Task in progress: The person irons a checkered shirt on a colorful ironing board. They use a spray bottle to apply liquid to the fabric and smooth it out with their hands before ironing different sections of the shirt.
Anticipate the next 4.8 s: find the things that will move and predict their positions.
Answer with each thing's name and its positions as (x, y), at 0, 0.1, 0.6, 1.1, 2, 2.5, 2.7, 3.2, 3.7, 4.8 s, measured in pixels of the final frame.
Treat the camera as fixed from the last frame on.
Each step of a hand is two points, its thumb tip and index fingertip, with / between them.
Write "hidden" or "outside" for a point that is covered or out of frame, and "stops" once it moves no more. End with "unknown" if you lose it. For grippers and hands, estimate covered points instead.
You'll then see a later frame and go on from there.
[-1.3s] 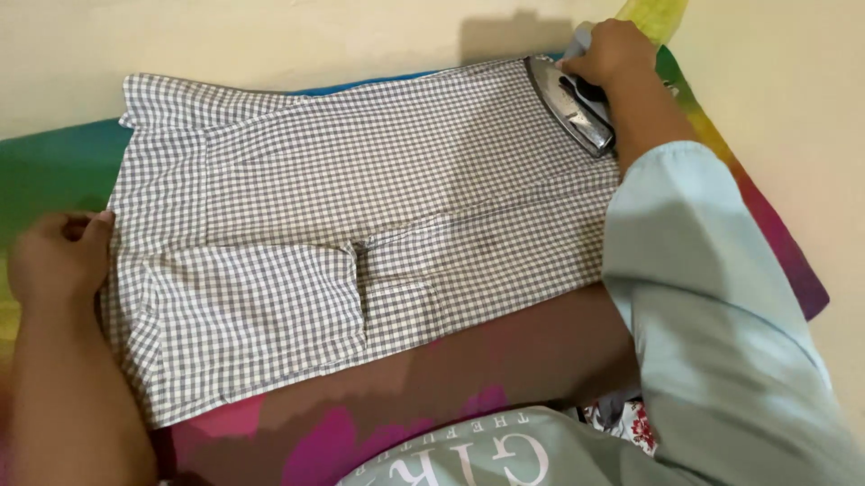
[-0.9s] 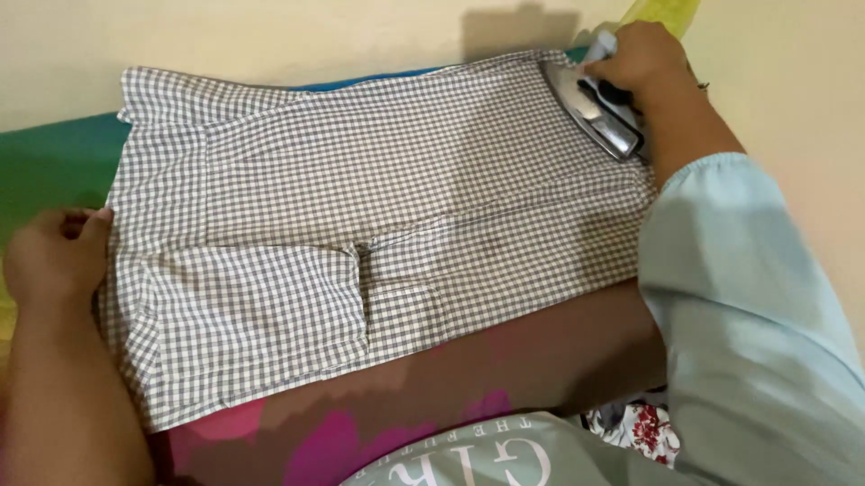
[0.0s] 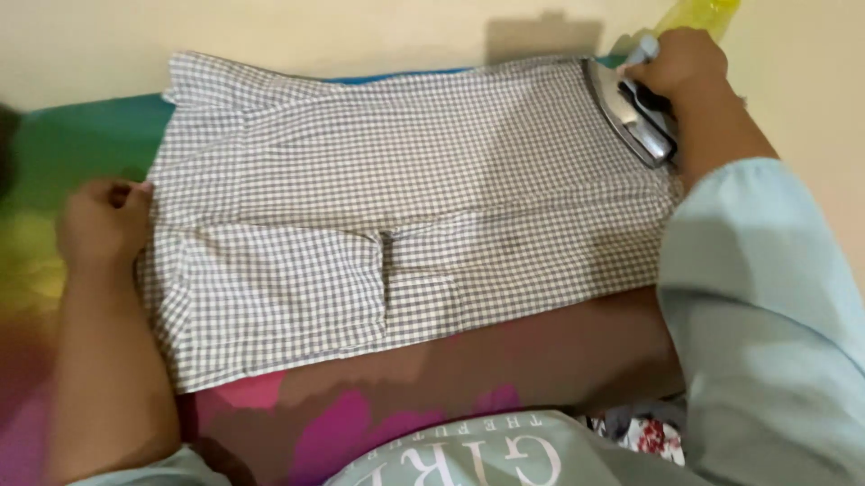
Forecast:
silver clothes iron: (635, 111) (632, 111) (492, 132) (451, 155) (330, 138) (279, 152) (264, 151) (232, 150) (246, 157) (244, 194)
left hand: (147, 186)/(140, 197) (151, 191)/(141, 202) (138, 197)/(131, 211) (137, 186)/(131, 199) (130, 189)/(127, 200) (130, 186)/(126, 197) (126, 186)/(122, 198) (125, 187)/(122, 201) (127, 188)/(125, 201) (132, 195)/(132, 208)
right hand: (616, 74)/(663, 67) (610, 78)/(655, 72) (460, 120)/(486, 89) (425, 147)/(440, 116) (291, 120)/(321, 95) (236, 141)/(266, 113) (221, 142)/(249, 115) (182, 129)/(215, 102) (200, 149)/(229, 123) (202, 210)/(207, 188)

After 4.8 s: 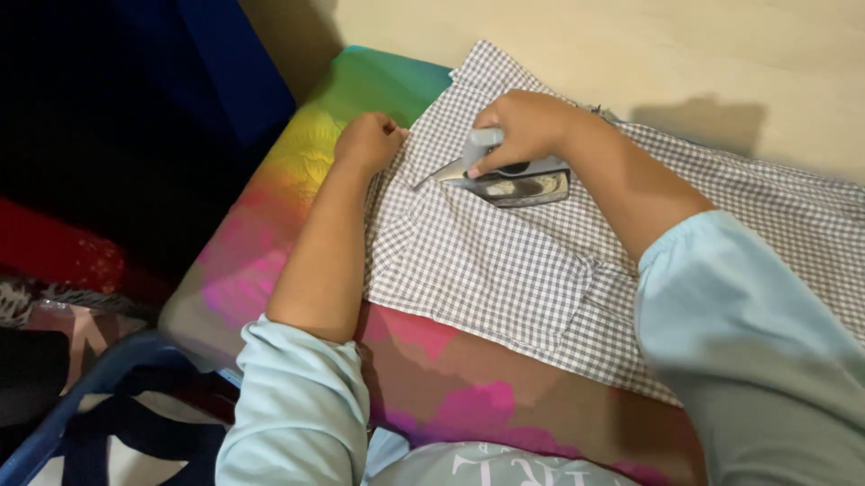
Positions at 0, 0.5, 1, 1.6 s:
silver clothes iron: (508, 175) (510, 182) (510, 145) (595, 154)
right hand: (472, 174)/(480, 156) (472, 182)/(483, 160) (484, 122)/(507, 101) (574, 127)/(600, 111)

